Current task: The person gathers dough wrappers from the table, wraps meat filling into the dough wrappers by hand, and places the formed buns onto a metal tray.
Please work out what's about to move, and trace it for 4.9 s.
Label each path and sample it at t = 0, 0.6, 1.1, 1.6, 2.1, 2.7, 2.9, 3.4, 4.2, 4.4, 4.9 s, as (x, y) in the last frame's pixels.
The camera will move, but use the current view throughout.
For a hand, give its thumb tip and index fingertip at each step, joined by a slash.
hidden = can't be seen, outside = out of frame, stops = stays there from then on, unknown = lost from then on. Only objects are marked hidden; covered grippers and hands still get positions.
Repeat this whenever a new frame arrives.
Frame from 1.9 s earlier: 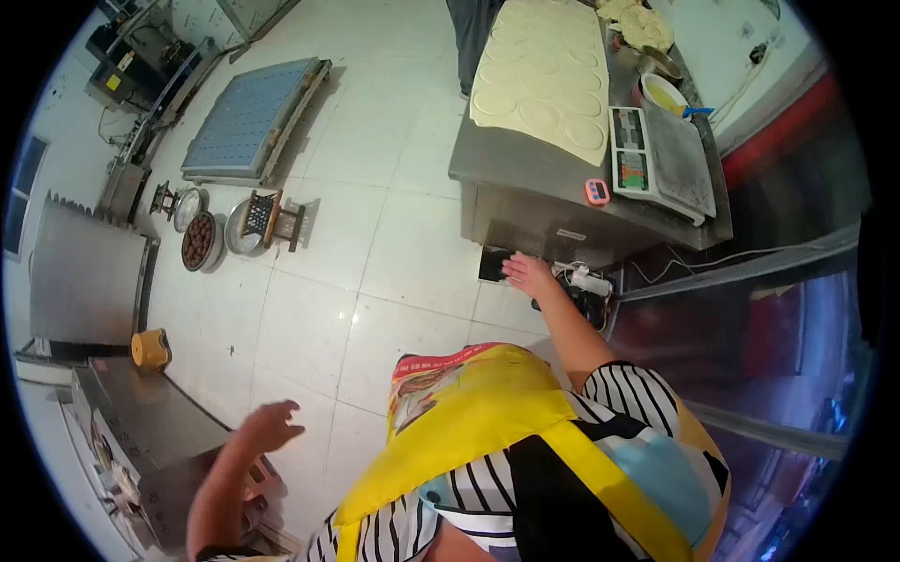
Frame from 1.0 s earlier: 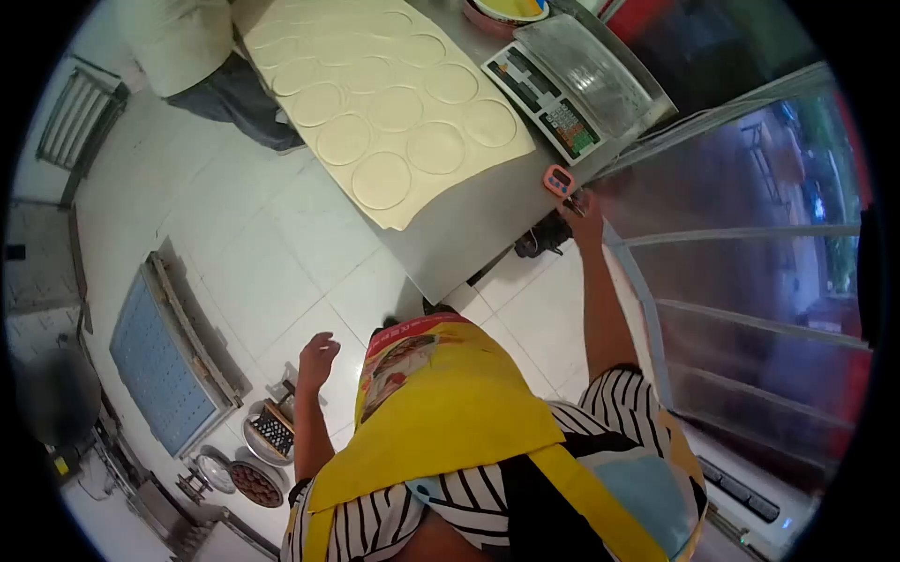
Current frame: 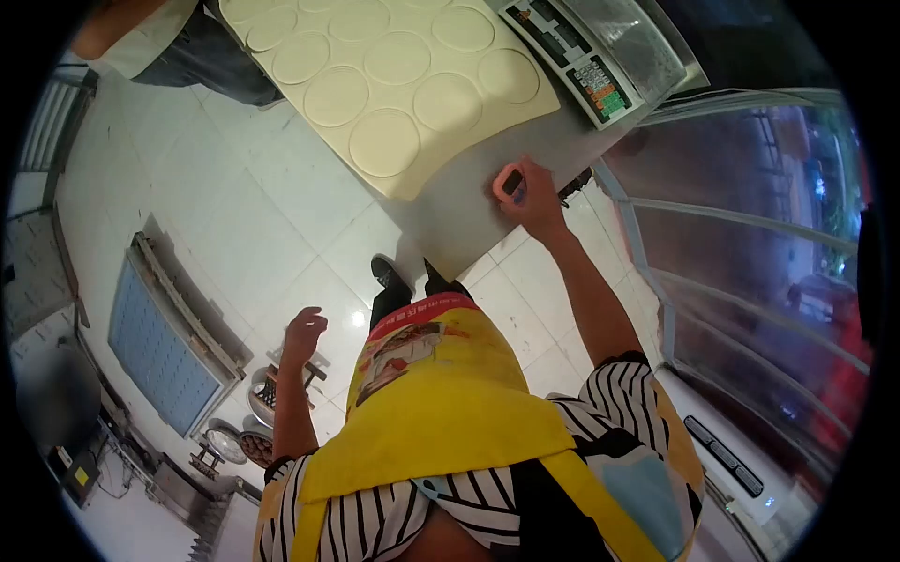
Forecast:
pink digital timer: (510, 184) (493, 189) stops
stack of round dough wrappers: hidden hidden hidden hidden (446, 108) (446, 108) (446, 108) (446, 106) (509, 87) (486, 34) (467, 40)
left hand: (323, 322)/(319, 310) (337, 337)/(331, 327) (344, 359)/(337, 350) (324, 398)/(319, 388) (322, 436)/(322, 433) (302, 363)/(301, 357) (306, 327)/(304, 318) (358, 153)/(337, 139) (331, 103)/(302, 99) (340, 87)/(327, 85) (400, 64)/(375, 60)
right hand: (508, 199)/(520, 159) (492, 209)/(504, 163) (491, 213)/(506, 168) (438, 339)/(450, 305) (386, 419)/(385, 389) (414, 337)/(420, 304) (432, 271)/(442, 243) (450, 100)/(478, 114) (514, 80)/(523, 88) (486, 34)/(494, 35) (471, 29)/(482, 35)

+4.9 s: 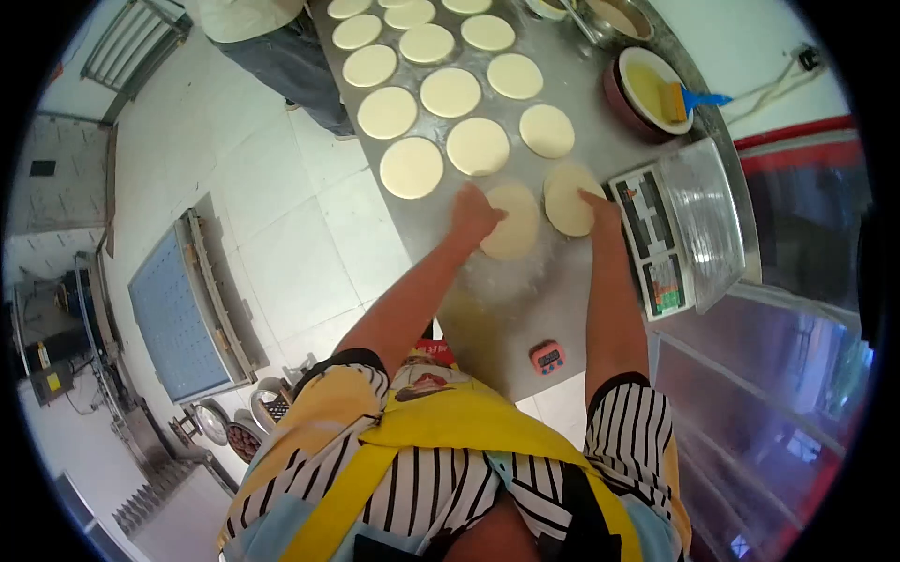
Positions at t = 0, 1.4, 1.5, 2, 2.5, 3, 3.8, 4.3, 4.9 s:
stack of round dough wrappers: (571, 200) (319, 414) (313, 433) (318, 495) (292, 490) (220, 425) stops
left hand: (506, 217)/(483, 197) (282, 525)/(278, 512) (285, 539)/(280, 527) outside/(289, 559) outside/(280, 559) (250, 558)/(251, 555) (204, 517)/(206, 516) (171, 487)/(172, 484) (174, 497)/(172, 493)
right hand: (579, 190)/(585, 192) (282, 510)/(274, 497) (276, 519)/(274, 510) (279, 556)/(285, 553) (251, 544)/(253, 539) (196, 493)/(202, 487) (199, 493)/(203, 491) (191, 487)/(196, 485) (185, 486)/(189, 485)

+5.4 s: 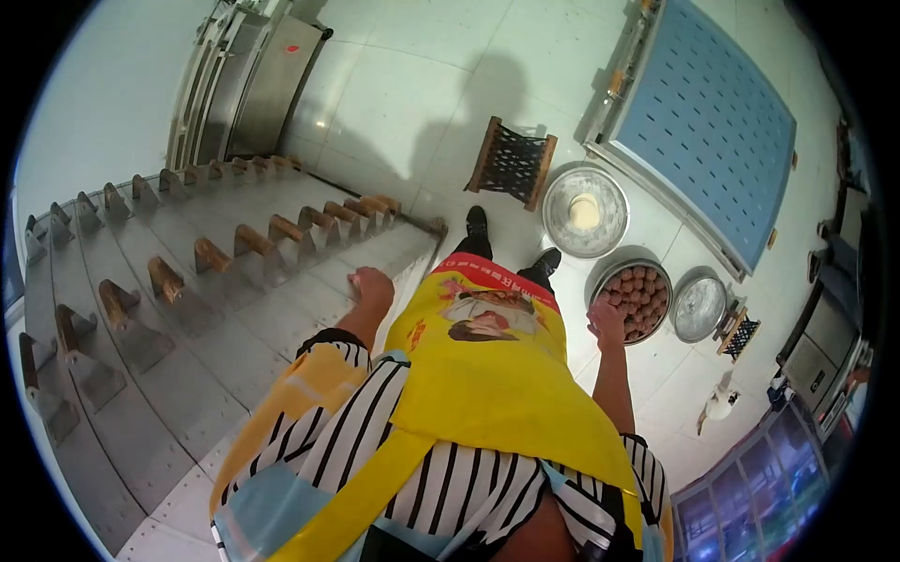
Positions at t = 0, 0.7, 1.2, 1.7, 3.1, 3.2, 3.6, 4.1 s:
floured steel basin: (585, 211) (585, 211) (585, 211) (585, 211) (589, 214) (587, 213) (585, 216) (621, 217)
metal steamer tray with blue liner: (707, 129) (707, 129) (707, 129) (707, 129) (677, 115) (679, 115) (695, 117) (687, 109)
left hand: (377, 287)/(373, 282) (393, 208)/(386, 196) (403, 124)/(404, 118) (435, 89)/(423, 92) (638, 120)/(635, 109) (639, 123)/(636, 110) (637, 135)/(633, 130) (640, 134)/(632, 129)
right hand: (598, 305)/(596, 302) (577, 299)/(582, 300) (491, 288)/(497, 287) (491, 274)/(488, 267) (554, 203)/(544, 203) (560, 209)/(550, 209) (550, 222)/(544, 224) (561, 223)/(561, 224)

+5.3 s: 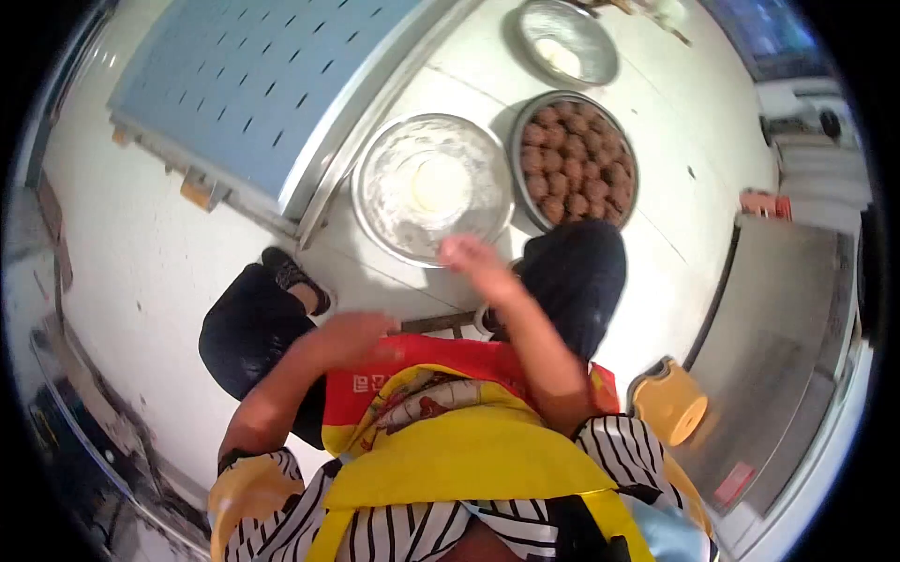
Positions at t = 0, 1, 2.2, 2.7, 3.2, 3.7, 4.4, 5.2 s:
stack of round dough wrappers: (440, 184) (440, 184) (440, 184) (440, 184) (440, 184) (440, 184) (442, 178) (460, 216)
round dough wrapper: hidden hidden (447, 177) (447, 177) (440, 177) (435, 190) (398, 250) (382, 237)
floured steel basin: (433, 190) (433, 190) (442, 179) (455, 170) stops
steel basin of meatballs: (575, 164) (574, 164) (595, 157) stops
left hand: (387, 353)/(386, 330) (532, 146)/(512, 124) (392, 234)/(384, 235) (379, 212)/(367, 199) (396, 224)/(390, 211) (389, 170)/(415, 172) (388, 229)/(391, 230) (374, 219)/(378, 217)
right hand: (453, 255)/(450, 252) (579, 226)/(564, 226) (513, 194)/(515, 197) (580, 159)/(584, 157) (451, 166)/(444, 150) (449, 179)/(441, 159) (439, 180)/(439, 167) (522, 182)/(530, 173)

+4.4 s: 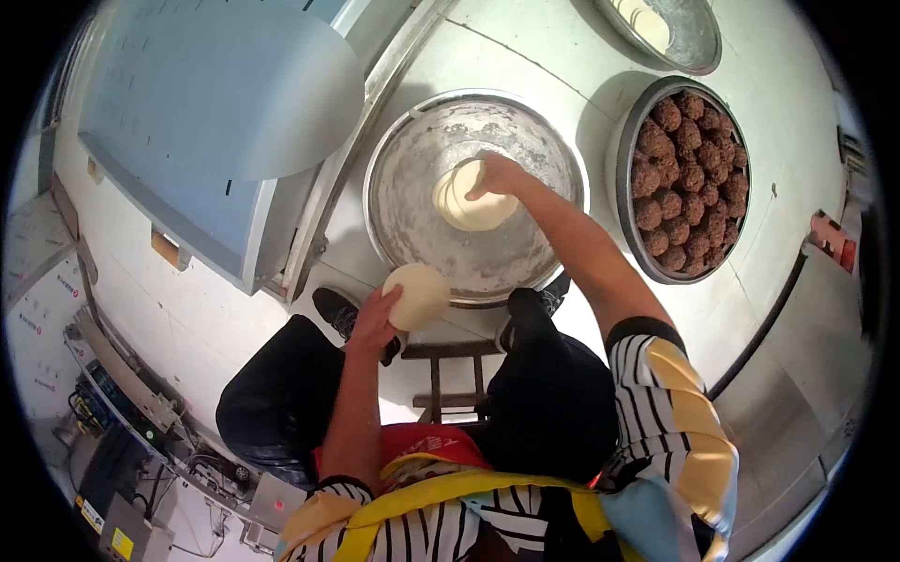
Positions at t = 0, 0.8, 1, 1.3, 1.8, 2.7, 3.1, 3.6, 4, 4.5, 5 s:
stack of round dough wrappers: (475, 198) (495, 265) (495, 265) (495, 265) (495, 265) hidden hidden hidden hidden hidden hidden
round dough wrapper: (415, 296) (391, 291) (364, 308) (341, 345) (420, 349) (386, 508) (417, 514) (442, 520) (430, 503) (421, 492) (423, 481)
ball of meat filling: hidden hidden hidden (654, 170) (625, 400) (369, 553) (414, 536) (441, 544) (430, 527) (422, 517) (424, 506)
left hand: (398, 285)/(404, 277) (374, 286)/(383, 272) (323, 319)/(349, 284) (294, 378)/(326, 324) (328, 383)/(390, 343) outside/(368, 535) (411, 560)/(406, 516) outside/(436, 522) (424, 536)/(414, 495) (422, 525)/(411, 485) (411, 514)/(411, 473)
right hand: (470, 202)/(473, 175) (586, 244)/(599, 223) (657, 208)/(673, 182) (645, 182)/(640, 172) (608, 432)/(633, 368) (417, 514)/(413, 494) (442, 540)/(448, 530) (464, 544)/(473, 538) (455, 539)/(462, 534) (448, 530)/(450, 525) (446, 516)/(452, 511)

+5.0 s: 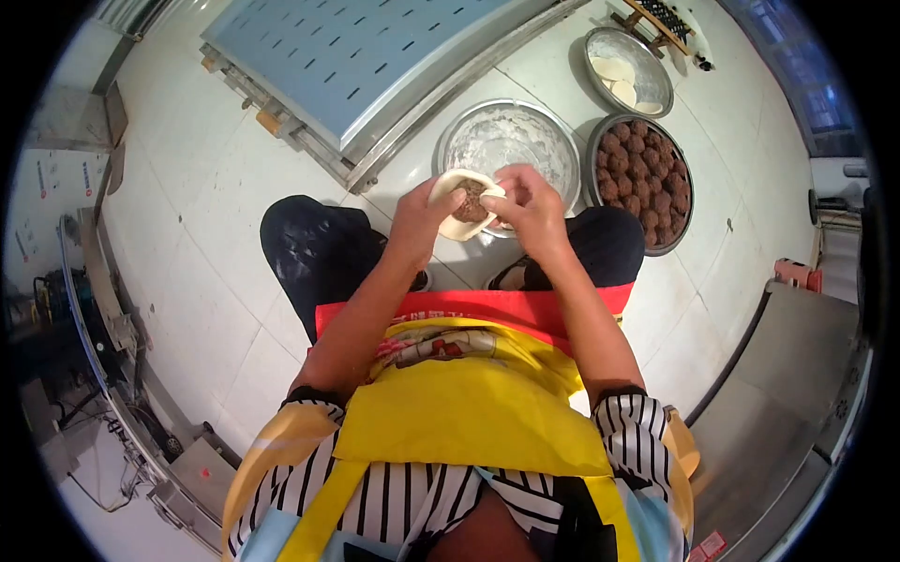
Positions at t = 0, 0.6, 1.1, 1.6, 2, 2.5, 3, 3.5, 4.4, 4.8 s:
round dough wrapper: (465, 204) (463, 214) (466, 213) (469, 198) (462, 216) (460, 217) (453, 210) (448, 204) (446, 221) (445, 227)
ball of meat filling: (470, 201) (465, 213) (464, 216) (469, 196) (461, 213) (456, 211) (451, 202) (448, 194) hidden hidden
left hand: (462, 194)/(465, 178) (462, 208)/(470, 191) (462, 207)/(468, 191) (463, 193)/(467, 175) (464, 210)/(467, 197) (458, 206)/(465, 203) (453, 203)/(461, 187) (411, 178)/(446, 175) (440, 161)/(469, 191) (433, 171)/(467, 203)
right hand: (487, 202)/(492, 198) (485, 209)/(490, 201) (478, 212)/(482, 208) (484, 197)/(490, 195) (476, 213)/(479, 209) (467, 214)/(467, 210) (465, 209)/(470, 204) (459, 203)/(462, 202) (452, 211)/(456, 206) (448, 221)/(452, 216)

